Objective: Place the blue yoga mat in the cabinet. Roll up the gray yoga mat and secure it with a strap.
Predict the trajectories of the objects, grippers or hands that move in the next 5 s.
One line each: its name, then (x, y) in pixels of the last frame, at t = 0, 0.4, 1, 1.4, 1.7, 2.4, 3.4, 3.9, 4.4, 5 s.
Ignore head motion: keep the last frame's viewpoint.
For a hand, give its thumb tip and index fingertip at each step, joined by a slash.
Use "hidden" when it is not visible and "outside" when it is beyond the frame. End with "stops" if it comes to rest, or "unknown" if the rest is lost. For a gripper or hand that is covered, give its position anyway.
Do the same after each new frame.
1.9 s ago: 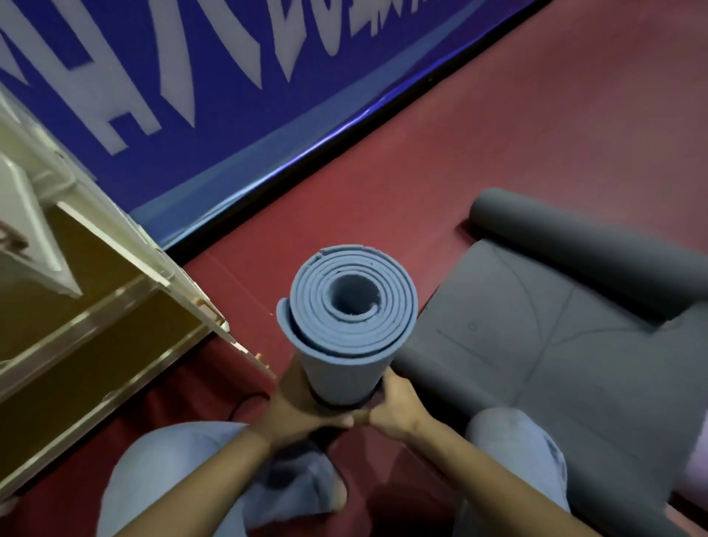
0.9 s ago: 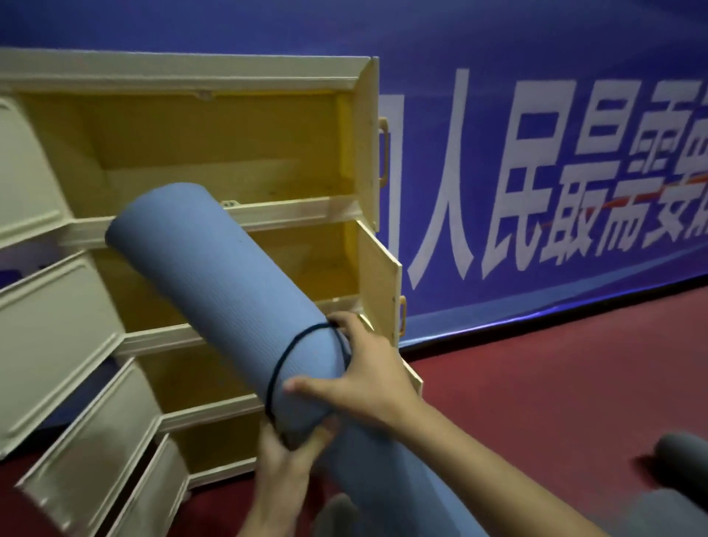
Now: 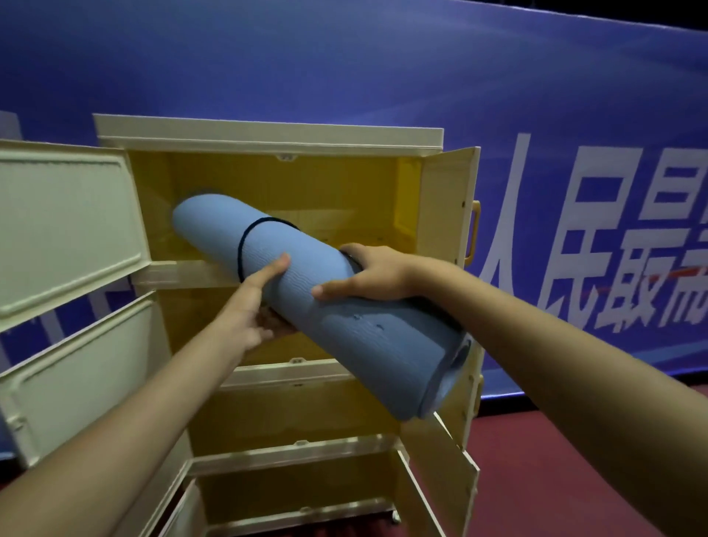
rolled blue yoga mat with black strap: (315, 290) (299, 239) (294, 226) (287, 228) (277, 234) (276, 234) hidden hidden hidden hidden
gray yoga mat: outside outside outside (397, 208) (393, 194) (379, 210) hidden hidden hidden hidden
cream cabinet door with yellow handle: (448, 210) (493, 211) (479, 216) (479, 216) (479, 216) (479, 216) hidden hidden hidden hidden
left hand: (294, 257)/(283, 281) (287, 215)/(268, 249) (275, 248)/(251, 182) (272, 250)/(256, 223) (271, 251)/(267, 222) (274, 245)/(268, 214) outside outside outside outside
right hand: (311, 288)/(335, 251) (402, 187)/(414, 210) (390, 233)/(399, 181) (393, 222)/(396, 190) (389, 245)/(387, 221) (382, 252)/(387, 227) outside outside outside outside

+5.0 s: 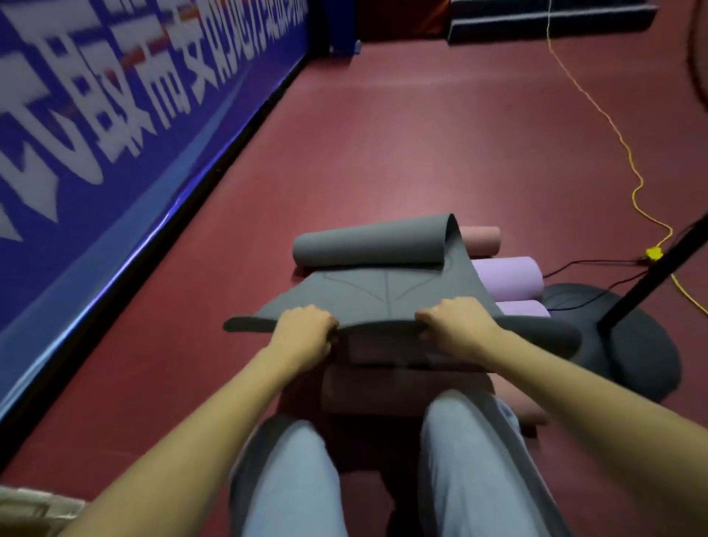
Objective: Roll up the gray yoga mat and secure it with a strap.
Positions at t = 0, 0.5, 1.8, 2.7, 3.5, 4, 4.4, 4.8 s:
left hand: (326, 336)/(326, 330) outside (375, 527)/(341, 495) (374, 524)/(345, 535) (373, 509)/(334, 520) (359, 536)/(327, 511) (353, 531)/(331, 501) (345, 489)/(333, 481)
right hand: (423, 333)/(424, 323) outside/(506, 529) (504, 517)/(513, 507) (506, 508)/(507, 514) outside/(523, 520) (501, 510)/(516, 505) (503, 504)/(513, 490) (499, 468)/(507, 469)

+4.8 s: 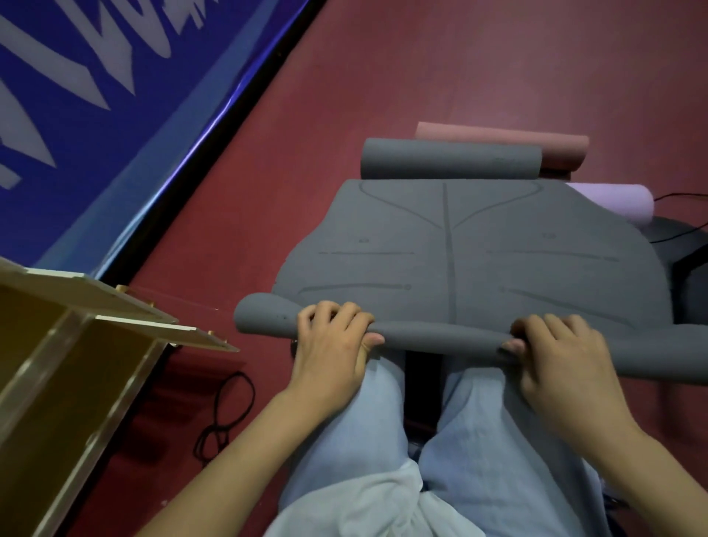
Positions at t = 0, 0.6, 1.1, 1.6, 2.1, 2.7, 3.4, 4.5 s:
left hand: (375, 331)/(366, 327) (382, 335)/(366, 337) (393, 340)/(371, 339) (393, 323)/(369, 326) (397, 294)/(379, 293) (403, 314)/(381, 292) (403, 256)/(383, 272) (373, 379)/(382, 357)
right hand: (518, 337)/(526, 343) (516, 372)/(531, 367) (519, 352)/(526, 351) (513, 313)/(520, 324) (504, 310)/(517, 315) (499, 290)/(508, 294) (495, 264)/(497, 282) (491, 400)/(527, 369)

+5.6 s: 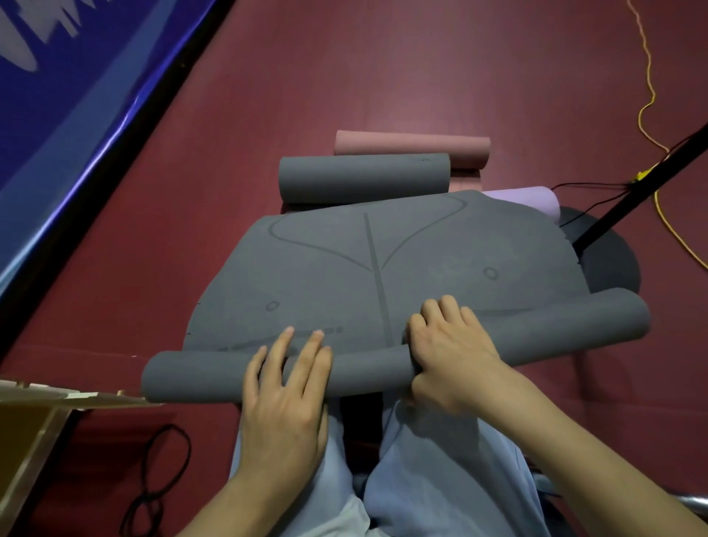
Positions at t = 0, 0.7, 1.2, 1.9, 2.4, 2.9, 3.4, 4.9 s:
left hand: (311, 400)/(317, 354) (334, 401)/(320, 357) (334, 352)/(333, 325) (322, 382)/(326, 336) (322, 332)/(334, 305) (311, 424)/(328, 380) (323, 390)/(327, 346) (351, 336)/(337, 297)
right hand: (405, 372)/(411, 330) (420, 398)/(414, 354) (409, 368)/(406, 326) (398, 343)/(393, 297) (412, 360)/(398, 322) (426, 407)/(408, 371) (408, 356)/(393, 332) (399, 326)/(383, 306)

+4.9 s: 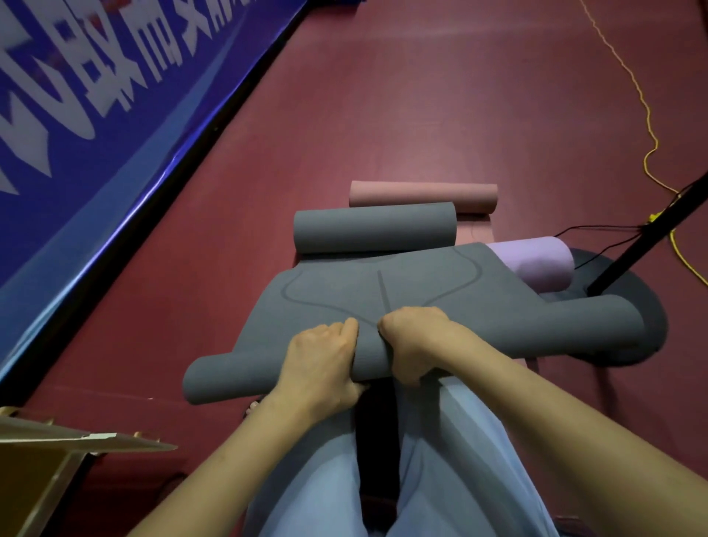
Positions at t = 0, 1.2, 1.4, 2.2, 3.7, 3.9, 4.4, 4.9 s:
left hand: (365, 380)/(351, 340) (349, 380)/(355, 358) (350, 444)/(361, 398) (362, 444)/(357, 398) (363, 422)/(356, 376) (367, 412)/(359, 353) (364, 407)/(349, 357) (353, 366)/(354, 335)
right hand: (413, 370)/(396, 349) (423, 385)/(402, 349) (425, 393)/(414, 376) (404, 426)/(389, 384) (429, 411)/(406, 366) (410, 395)/(391, 350) (417, 393)/(393, 354) (398, 370)/(394, 328)

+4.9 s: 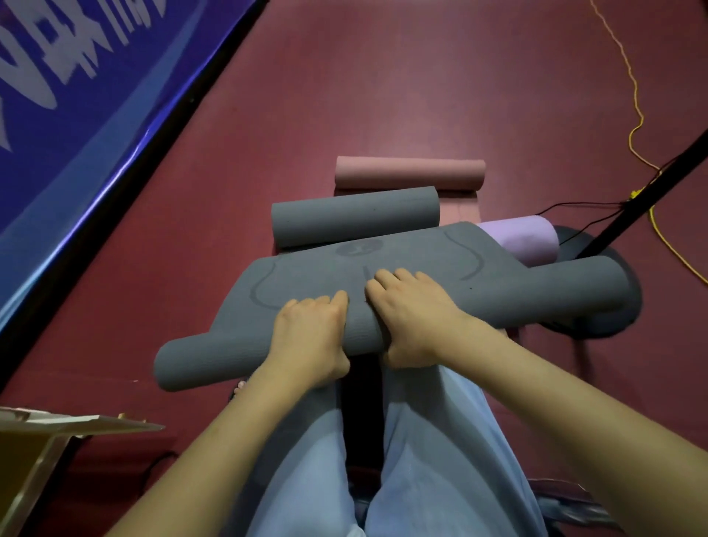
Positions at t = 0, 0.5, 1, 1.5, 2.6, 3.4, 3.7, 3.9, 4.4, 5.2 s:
left hand: (338, 343)/(338, 312) (342, 347)/(343, 309) (339, 346)/(343, 312) (341, 469)/(340, 413) (358, 398)/(346, 351) (361, 374)/(351, 311) (370, 395)/(341, 309) (345, 400)/(336, 337) (349, 352)/(340, 307) (344, 417)/(342, 371)
right hand: (383, 346)/(378, 304) (393, 328)/(383, 287) (392, 332)/(384, 298) (426, 479)/(403, 406) (418, 409)/(402, 356) (394, 356)/(380, 312) (397, 366)/(378, 314) (401, 366)/(384, 314) (400, 345)/(384, 284) (438, 427)/(414, 365)

